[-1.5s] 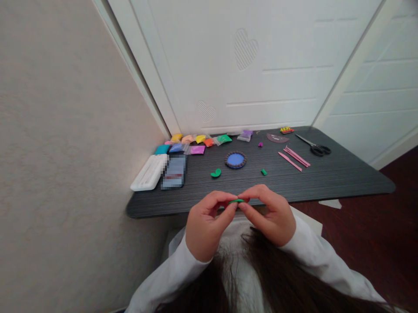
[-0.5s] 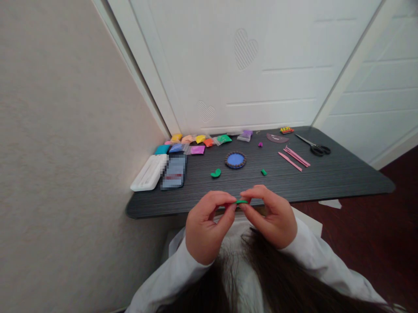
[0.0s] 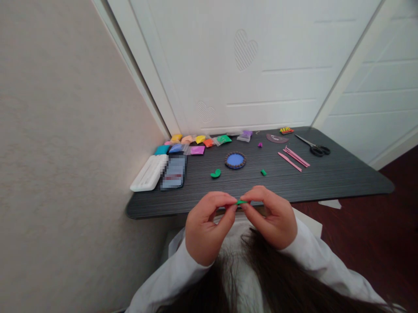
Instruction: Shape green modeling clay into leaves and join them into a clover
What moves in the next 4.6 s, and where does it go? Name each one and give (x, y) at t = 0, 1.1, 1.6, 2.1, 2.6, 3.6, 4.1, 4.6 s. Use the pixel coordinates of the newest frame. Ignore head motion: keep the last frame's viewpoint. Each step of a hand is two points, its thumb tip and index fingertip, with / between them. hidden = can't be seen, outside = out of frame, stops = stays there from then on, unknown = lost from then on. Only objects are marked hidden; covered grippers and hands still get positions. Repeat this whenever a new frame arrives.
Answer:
green clay leaf: (240, 203) (240, 202) (239, 200) (240, 201) (241, 204) (239, 200) (237, 183) (243, 181)
left hand: (232, 210)/(236, 204) (233, 210)/(237, 204) (231, 206)/(233, 200) (232, 207)/(233, 195) (233, 209)/(239, 203) (230, 210)/(234, 200) (216, 172)/(213, 171) (222, 173)/(221, 167)
right hand: (246, 207)/(242, 202) (247, 206)/(242, 201) (245, 207)/(243, 195) (245, 201)/(243, 198) (243, 202)/(243, 198) (247, 206)/(242, 200) (243, 185)/(240, 182) (247, 186)/(244, 182)

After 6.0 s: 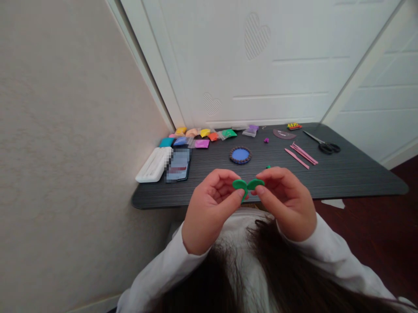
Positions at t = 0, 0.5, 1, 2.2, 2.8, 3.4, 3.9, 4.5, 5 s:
right hand: (258, 190)/(257, 181) (255, 188)/(255, 178) (251, 188)/(252, 178) (251, 187)/(256, 183) (249, 188)/(255, 181) (248, 187)/(252, 176) (248, 187)/(252, 177) (250, 188)/(254, 178) (252, 188)/(256, 179)

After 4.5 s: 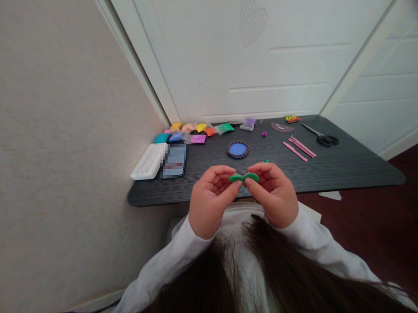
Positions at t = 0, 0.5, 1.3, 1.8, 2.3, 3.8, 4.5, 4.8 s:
green clay leaf: (251, 177) (253, 176) (273, 229) (268, 213) (234, 171) (237, 168) stops
green clay leaf pair: (236, 177) (236, 180) (251, 230) (247, 216) (221, 161) stops
small green clay lump: (267, 161) (267, 161) (267, 161) (267, 161) (267, 161) (240, 181) (240, 184) (238, 185)
left hand: (242, 184)/(234, 174) (241, 186)/(236, 173) (247, 235)/(252, 235) (246, 219)/(255, 217) (223, 166)/(221, 162) (238, 179)/(237, 176) (236, 184)/(236, 177) (237, 185)/(235, 175)
right hand: (246, 182)/(251, 172) (248, 183)/(252, 173) (265, 239)/(294, 239) (262, 219)/(279, 208) (237, 170)/(236, 169) (243, 185)/(240, 178) (246, 189)/(241, 181) (244, 190)/(238, 181)

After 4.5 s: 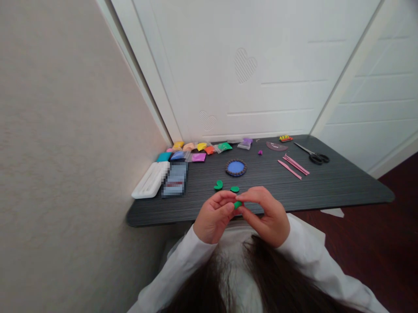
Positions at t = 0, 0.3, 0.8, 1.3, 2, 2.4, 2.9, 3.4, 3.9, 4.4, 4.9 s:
small green clay lump: (238, 204) (236, 205) (236, 207) (237, 203) (259, 197) (254, 190) (245, 202) (239, 204) (240, 204) (241, 202) (260, 195)
left hand: (233, 205)/(234, 197) (234, 206)/(233, 196) (236, 206)/(234, 197) (228, 197)/(230, 194) (216, 191)/(218, 192) (217, 192)/(219, 192) (238, 205)/(239, 201) (235, 202)/(238, 204) (238, 204)/(233, 196) (230, 203)/(233, 194) (227, 196)/(230, 186)
right hand: (243, 209)/(238, 202) (242, 209)/(235, 202) (241, 211)/(235, 201) (241, 209)/(238, 203) (252, 199)/(258, 201) (258, 194)/(250, 186) (244, 205)/(247, 197) (245, 205)/(239, 199) (245, 205)/(241, 200) (243, 207)/(240, 199) (256, 198)/(257, 199)

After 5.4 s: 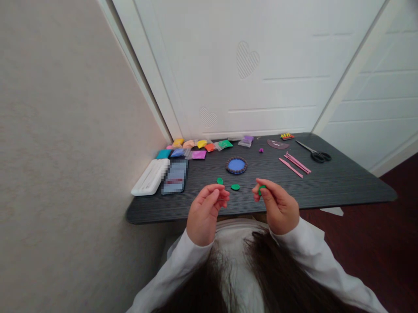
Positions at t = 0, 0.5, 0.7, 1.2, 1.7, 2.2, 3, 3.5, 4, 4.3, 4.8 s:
small green clay lump: (261, 190) (263, 191) (265, 185) (264, 200) (261, 191) hidden hidden (252, 190) (221, 205) (219, 202) (220, 202)
left hand: (219, 191)/(223, 188) (217, 189)/(220, 189) (216, 190)/(220, 189) (215, 190)/(219, 189) (215, 190)/(220, 189) (214, 190)/(219, 190) (214, 190)/(218, 190) (206, 181)/(216, 178) (203, 174)/(223, 167) (195, 174)/(217, 163) (199, 171)/(219, 163)
right hand: (263, 192)/(257, 182) (257, 194)/(253, 186) (264, 190)/(262, 172) (251, 202)/(257, 199) (257, 192)/(260, 179) (263, 188)/(256, 175) (253, 197)/(262, 196) (252, 194)/(248, 182) (225, 216)/(218, 202) (223, 224)/(215, 206) (225, 219)/(218, 198)

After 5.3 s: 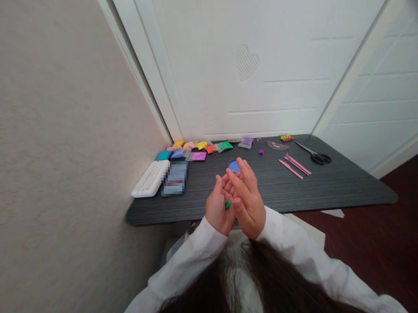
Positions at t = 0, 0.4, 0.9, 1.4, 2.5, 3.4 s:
small green clay lump: (227, 205) (230, 205) (235, 204) (241, 203) (247, 200) (246, 201)
left hand: (220, 175)/(235, 170) (204, 182)/(212, 164) unknown
right hand: (234, 203)/(226, 171) (205, 224)/(206, 177) (219, 208)/(231, 158) (273, 186)/(270, 138) (295, 180)/(286, 133) (286, 188)/(272, 139)

